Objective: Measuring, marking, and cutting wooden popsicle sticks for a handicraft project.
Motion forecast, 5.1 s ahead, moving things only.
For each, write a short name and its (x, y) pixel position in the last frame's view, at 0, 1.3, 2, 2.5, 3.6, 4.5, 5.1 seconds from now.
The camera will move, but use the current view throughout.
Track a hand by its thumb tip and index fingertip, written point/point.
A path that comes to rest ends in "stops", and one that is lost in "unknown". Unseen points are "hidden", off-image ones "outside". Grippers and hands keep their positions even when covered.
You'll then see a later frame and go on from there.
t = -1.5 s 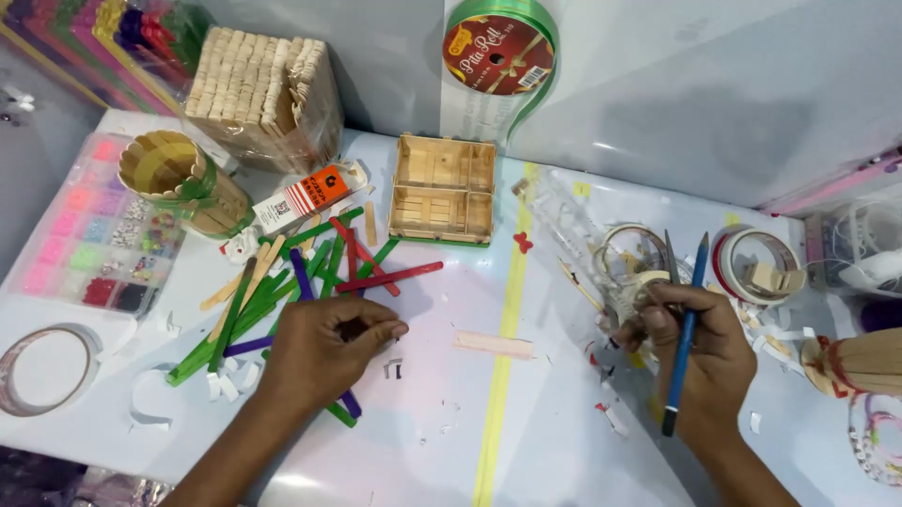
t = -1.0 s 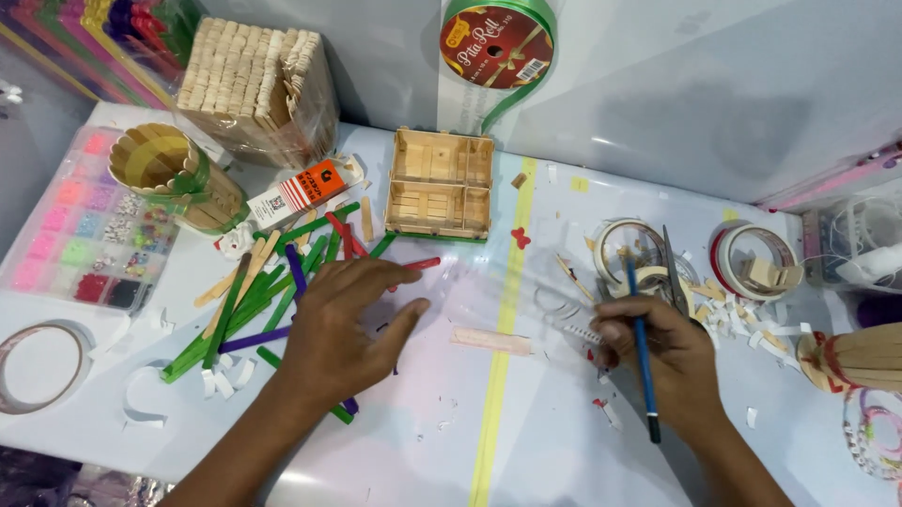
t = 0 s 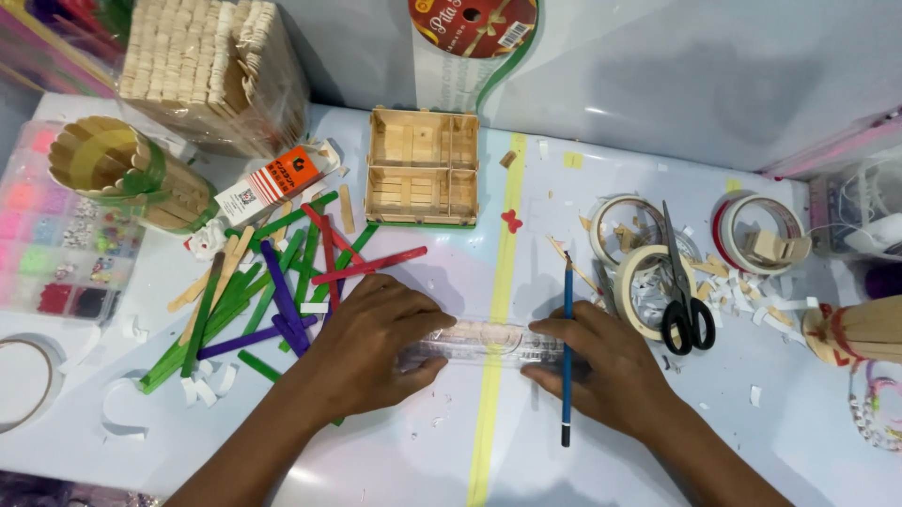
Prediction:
left hand: (445, 359)/(452, 323) (439, 359)/(451, 312) (437, 359)/(447, 316) (458, 352)/(466, 318) stops

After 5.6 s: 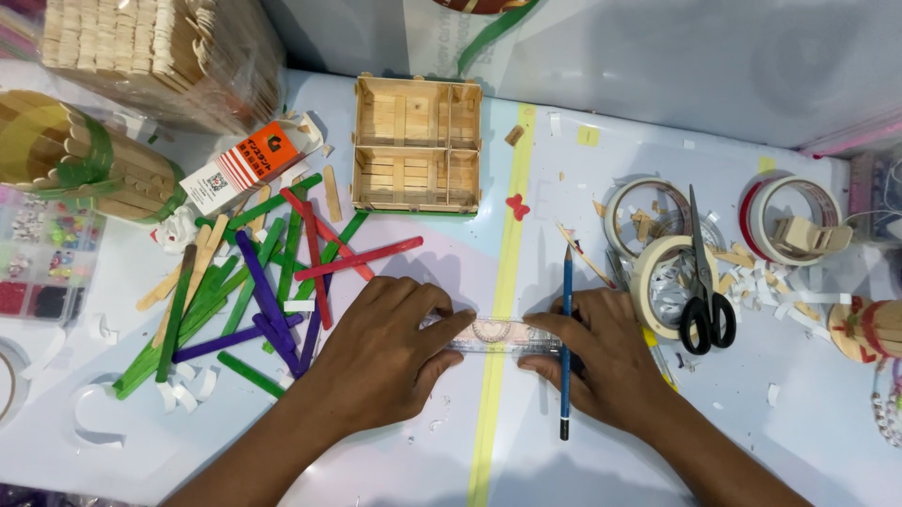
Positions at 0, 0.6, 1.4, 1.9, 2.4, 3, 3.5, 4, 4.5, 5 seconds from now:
blue pencil: (567, 341) (564, 341) (566, 340) (566, 340) (565, 341) (562, 343) (575, 358) (596, 366) (589, 397) (579, 393)
left hand: (460, 353)/(469, 316) (459, 353)/(469, 316) (460, 358)/(470, 316) (457, 358)/(468, 319) (461, 355)/(474, 324) (480, 342)/(470, 330) stops
right hand: (523, 364)/(529, 319) (524, 361)/(528, 318) (526, 361)/(531, 318) (526, 360)/(529, 317) (525, 360)/(528, 317) (524, 361)/(529, 314) (544, 349)/(531, 322) (537, 349)/(522, 334) (535, 369)/(518, 357) (528, 370)/(509, 354)

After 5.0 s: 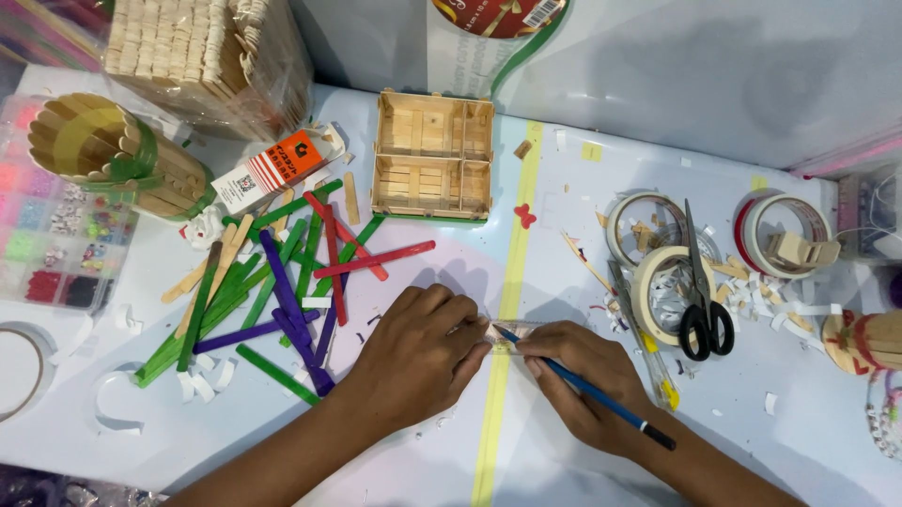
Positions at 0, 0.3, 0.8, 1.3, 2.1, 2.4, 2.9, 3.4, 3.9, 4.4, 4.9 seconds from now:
blue pencil: (584, 387) (590, 355) (587, 327) (581, 328) (583, 352) (587, 353) (556, 345) (575, 320) (617, 360) (594, 371) (587, 346)
right hand: (536, 365)/(518, 350) (536, 349)/(520, 334) (530, 332)/(522, 340) (527, 333)/(511, 332) (530, 348)/(514, 336) (533, 347)/(515, 333) (512, 347)/(517, 343) (526, 327)/(518, 331) (556, 339)/(536, 312) (538, 358)/(517, 340) (529, 351)/(509, 334)

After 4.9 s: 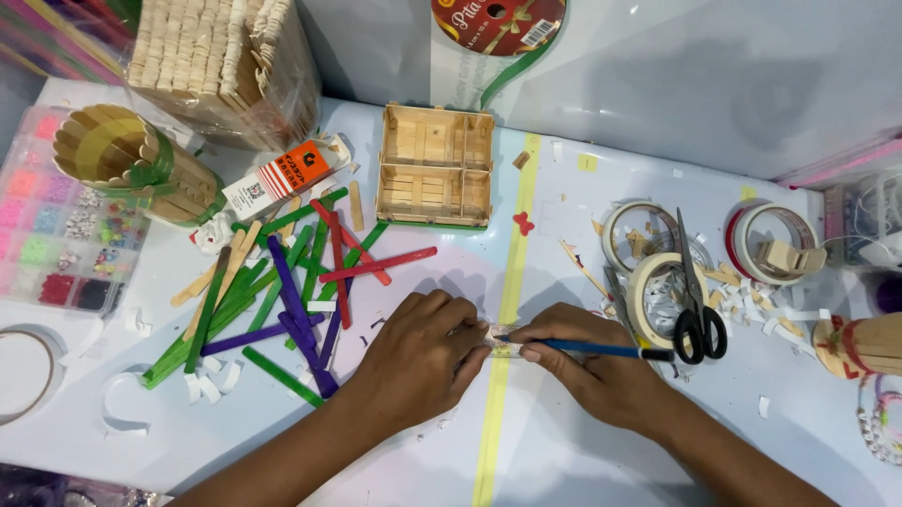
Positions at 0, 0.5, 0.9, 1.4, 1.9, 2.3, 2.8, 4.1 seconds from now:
blue pencil: (584, 346) (559, 324) (550, 364) (565, 354) (570, 353) (566, 354) (554, 362) (573, 384)
clear plastic stencil ruler: (492, 341) (492, 341) (492, 341) (492, 340) (491, 340) (492, 340) (491, 341) (486, 366)
left hand: (488, 345)/(481, 333) (487, 346)/(481, 334) (487, 345)/(480, 333) (487, 345)/(480, 335) (487, 346)/(481, 334) (487, 345)/(481, 333) (487, 347)/(480, 334) (448, 388)/(447, 382)
right hand: (528, 351)/(508, 336) (515, 338)/(512, 329) (504, 351)/(506, 345) (515, 353)/(503, 332) (512, 354)/(498, 335) (510, 353)/(498, 339) (504, 350)/(505, 342) (560, 377)/(538, 365)

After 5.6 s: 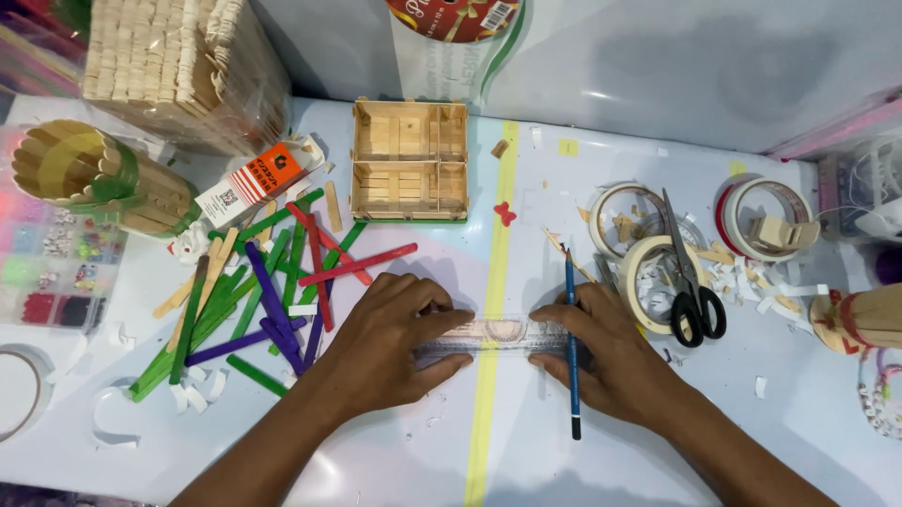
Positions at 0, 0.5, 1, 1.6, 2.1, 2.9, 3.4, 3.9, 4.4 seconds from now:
left hand: (470, 360)/(472, 317) (471, 360)/(472, 317) (470, 363)/(472, 320) (467, 353)/(482, 322) (491, 347)/(480, 328) (493, 348)/(486, 319) (493, 363)/(486, 320) (494, 363)/(486, 322) (492, 355)/(486, 323)

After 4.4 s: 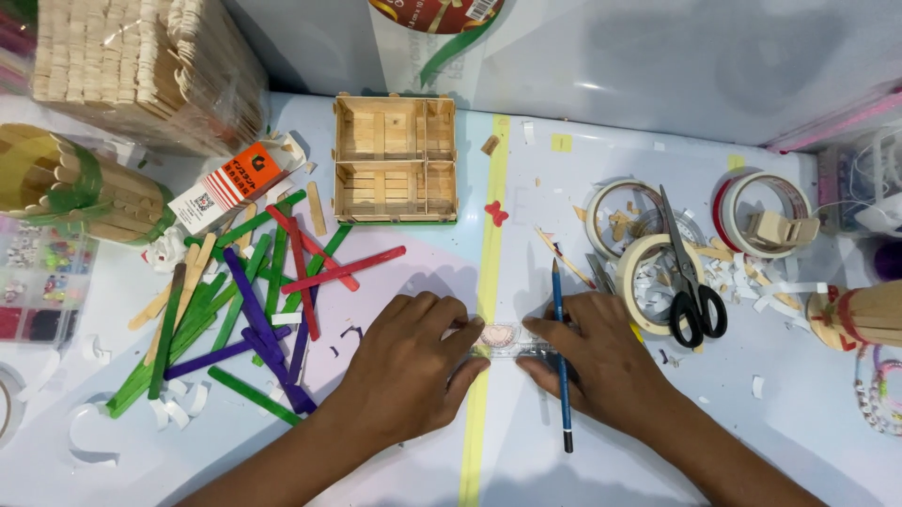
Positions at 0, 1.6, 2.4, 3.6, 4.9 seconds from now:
blue pencil: (562, 355) (681, 496) (605, 319) (567, 320) (560, 306)
right hand: (523, 362)/(528, 323) (653, 504)/outside (540, 340)/(526, 331) (511, 339)/(496, 327) (512, 340)/(501, 333)

